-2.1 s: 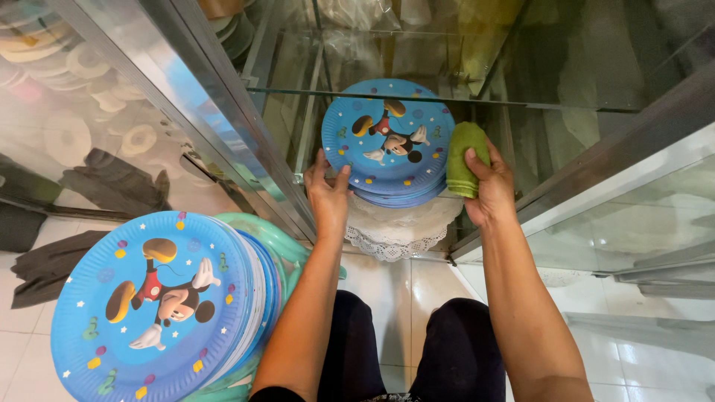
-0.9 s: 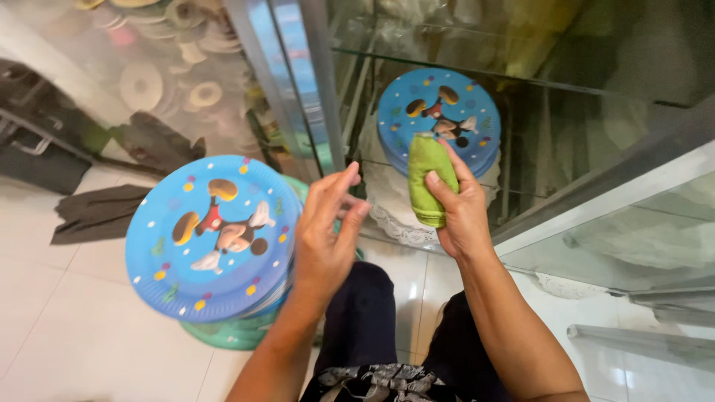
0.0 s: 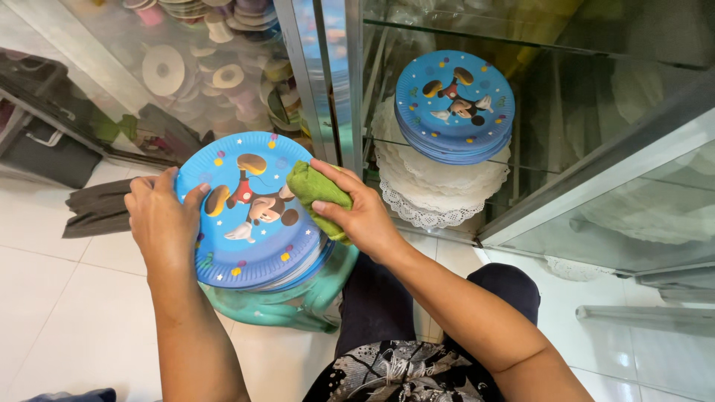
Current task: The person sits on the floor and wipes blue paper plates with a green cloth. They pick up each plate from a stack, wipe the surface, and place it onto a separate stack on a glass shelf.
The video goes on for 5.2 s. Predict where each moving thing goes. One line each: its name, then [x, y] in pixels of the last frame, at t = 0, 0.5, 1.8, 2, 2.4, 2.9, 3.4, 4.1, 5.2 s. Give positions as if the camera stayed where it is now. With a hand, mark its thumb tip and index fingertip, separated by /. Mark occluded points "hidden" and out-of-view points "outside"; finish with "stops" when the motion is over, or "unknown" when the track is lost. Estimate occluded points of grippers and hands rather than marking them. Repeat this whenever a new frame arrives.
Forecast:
green cloth: [320, 198] [318, 199] [393, 138] [383, 169] [428, 175] [490, 124] [427, 128] [448, 173] [408, 196]
blue Mickey Mouse paper plate: [250, 208] [242, 210] [404, 162] [399, 140] [404, 143] [432, 169] [441, 175] [410, 154] [427, 154]
left hand: [203, 185]/[174, 170] [191, 186]/[172, 169] [338, 180]/[346, 157] [333, 172]/[346, 150] [334, 178]/[350, 161] [367, 188]/[381, 168] [374, 189]/[392, 175] [338, 186]/[359, 169] [353, 181]/[375, 173]
right hand: [317, 207]/[313, 162] [315, 208]/[311, 165] [384, 162]/[393, 107] [373, 198]/[370, 152] [421, 204]/[417, 161] [477, 135]/[506, 88] [415, 153]/[435, 103] [449, 201]/[437, 156] [410, 220]/[394, 184]

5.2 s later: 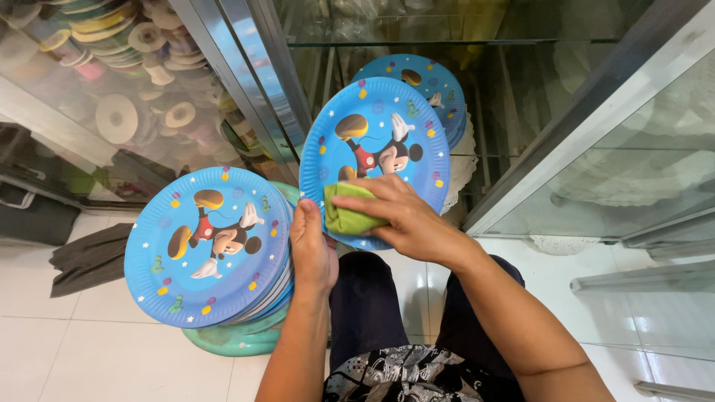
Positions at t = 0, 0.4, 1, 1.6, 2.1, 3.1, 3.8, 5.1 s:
green cloth: [352, 209] [402, 203] [435, 114] [361, 193] [402, 194] [404, 138] [379, 221] [386, 139]
blue Mickey Mouse paper plate: [374, 162] [364, 158] [399, 179] [389, 175] [375, 165] [404, 182] [374, 166] [405, 186]
left hand: [302, 202]/[325, 189] [290, 201]/[315, 193] [327, 210]/[348, 195] [318, 208]/[339, 196] [302, 201]/[326, 190] [328, 207]/[349, 192] [302, 200]/[326, 193] [328, 211]/[349, 200]
right hand: [359, 232]/[334, 200] [414, 226]/[386, 195] [422, 141]/[441, 89] [362, 219]/[347, 179] [408, 221]/[392, 181] [400, 163]/[406, 113] [389, 242]/[363, 210] [384, 166]/[386, 116]

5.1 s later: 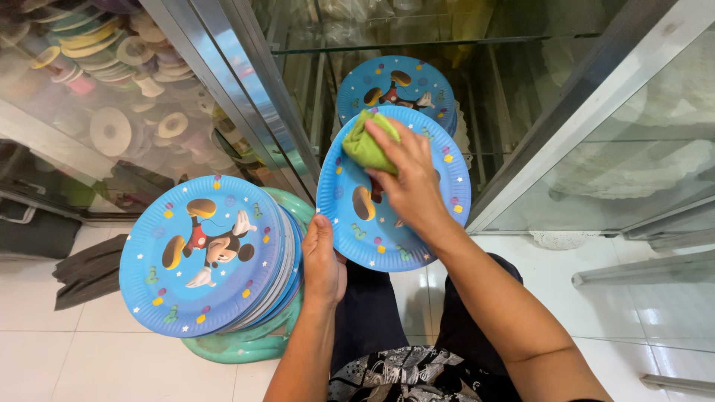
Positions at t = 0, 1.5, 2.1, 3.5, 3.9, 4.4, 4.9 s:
green cloth: [370, 142] [390, 164] [394, 120] [419, 156] [364, 190] [423, 152] [482, 119]
blue Mickey Mouse paper plate: [393, 188] [379, 173] [393, 183] [370, 162] [387, 160] [373, 131] [375, 105]
left hand: [317, 215]/[338, 203] [308, 210]/[332, 200] [318, 213]/[341, 206] [299, 199]/[323, 193] [317, 190]/[336, 182] [310, 168]/[329, 162] [327, 134]/[337, 129]
right hand: [370, 168]/[368, 120] [392, 189]/[387, 145] [383, 142]/[402, 89] [418, 182]/[411, 138] [370, 213]/[348, 180] [426, 175]/[413, 136] [481, 108]/[499, 87]

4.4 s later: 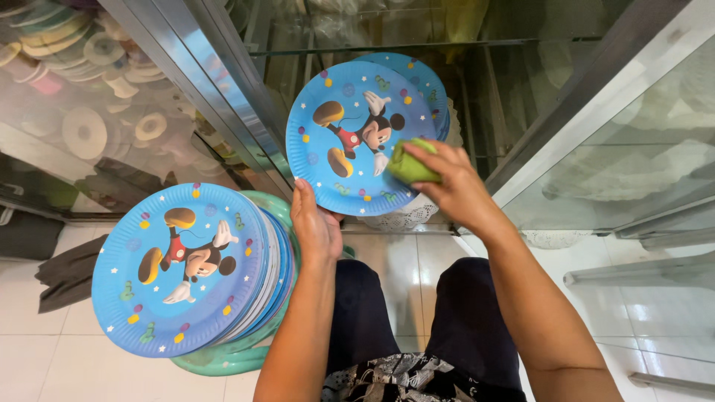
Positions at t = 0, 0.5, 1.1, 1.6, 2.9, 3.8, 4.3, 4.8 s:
green cloth: [413, 162] [476, 124] [468, 119] [461, 124] [321, 192] [232, 247] [231, 250] [228, 252]
blue Mickey Mouse paper plate: [361, 138] [363, 111] [373, 108] [388, 102] stops
blue Mickey Mouse paper plate: [180, 269] [180, 269] [180, 269] [180, 269] [180, 269] [174, 266] [161, 271] [162, 271]
left hand: [294, 178]/[314, 170] [313, 140]/[324, 133] [324, 123]/[312, 119] [334, 121]/[322, 112] [168, 221]/[142, 205] [118, 265]/[80, 263] [81, 273]/[56, 261] [88, 272]/[70, 264]
right hand: [417, 186]/[403, 146] [475, 114]/[494, 91] [472, 109]/[480, 95] [467, 114]/[468, 101] [318, 183]/[324, 143] [221, 244]/[223, 199] [221, 252]/[225, 203] [218, 256]/[221, 205]

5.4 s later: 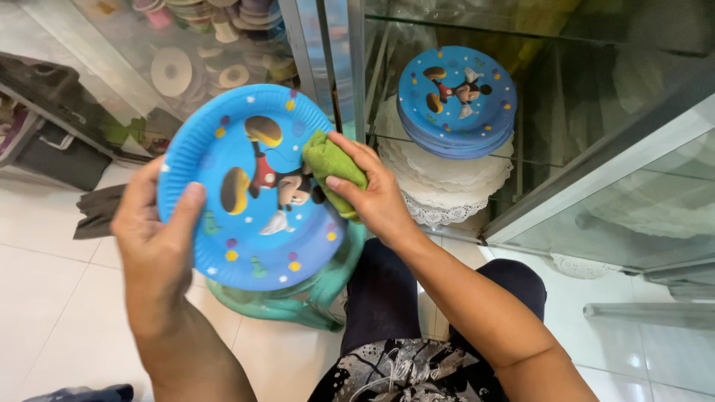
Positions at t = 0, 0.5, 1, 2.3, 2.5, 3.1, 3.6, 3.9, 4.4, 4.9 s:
green cloth: [333, 171] [418, 115] [389, 181] [460, 117] [422, 166] [504, 139] [463, 114] [419, 146] [447, 172] [465, 152]
blue Mickey Mouse paper plate: [254, 188] [386, 159] [395, 136] [455, 168] [446, 159] [450, 160] [459, 171] [449, 163] [432, 149] [448, 153]
left hand: [197, 185]/[179, 159] [336, 181]/[344, 166] [320, 170]/[341, 163] [385, 171]/[407, 182] [378, 161]/[404, 173] [382, 159]/[405, 181] [386, 171]/[409, 182] [374, 163]/[402, 165] [357, 157]/[384, 168] [375, 154]/[397, 176]
right hand: [329, 180]/[332, 134] [409, 128]/[427, 79] [384, 208]/[374, 173] [444, 146]/[469, 92] [416, 194]/[414, 154] [491, 163]/[511, 115] [446, 138]/[475, 85] [412, 174]/[417, 129] [447, 199]/[440, 157] [461, 178]/[463, 135]

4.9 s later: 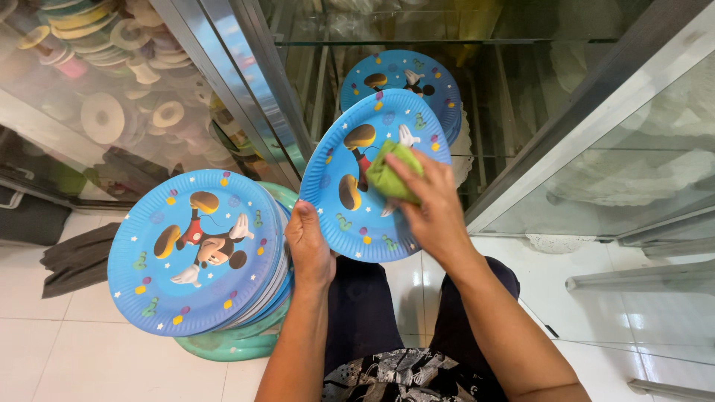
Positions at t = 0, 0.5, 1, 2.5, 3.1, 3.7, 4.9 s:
green cloth: [394, 171] [409, 187] [387, 141] [414, 123] [367, 210] [436, 138] [361, 214]
blue Mickey Mouse paper plate: [375, 175] [364, 171] [396, 181] [399, 187] [374, 169] [391, 180] [374, 172]
left hand: [294, 192]/[324, 209] [293, 209]/[307, 192] [311, 205]/[339, 209] [315, 202]/[345, 204] [289, 192]/[321, 188] [304, 192]/[337, 206] [288, 198]/[316, 186]
right hand: [397, 196]/[388, 155] [419, 211]/[393, 178] [384, 168]/[385, 118] [402, 149]/[423, 95] [375, 231]/[354, 198] [423, 158]/[441, 109] [365, 237]/[346, 204]

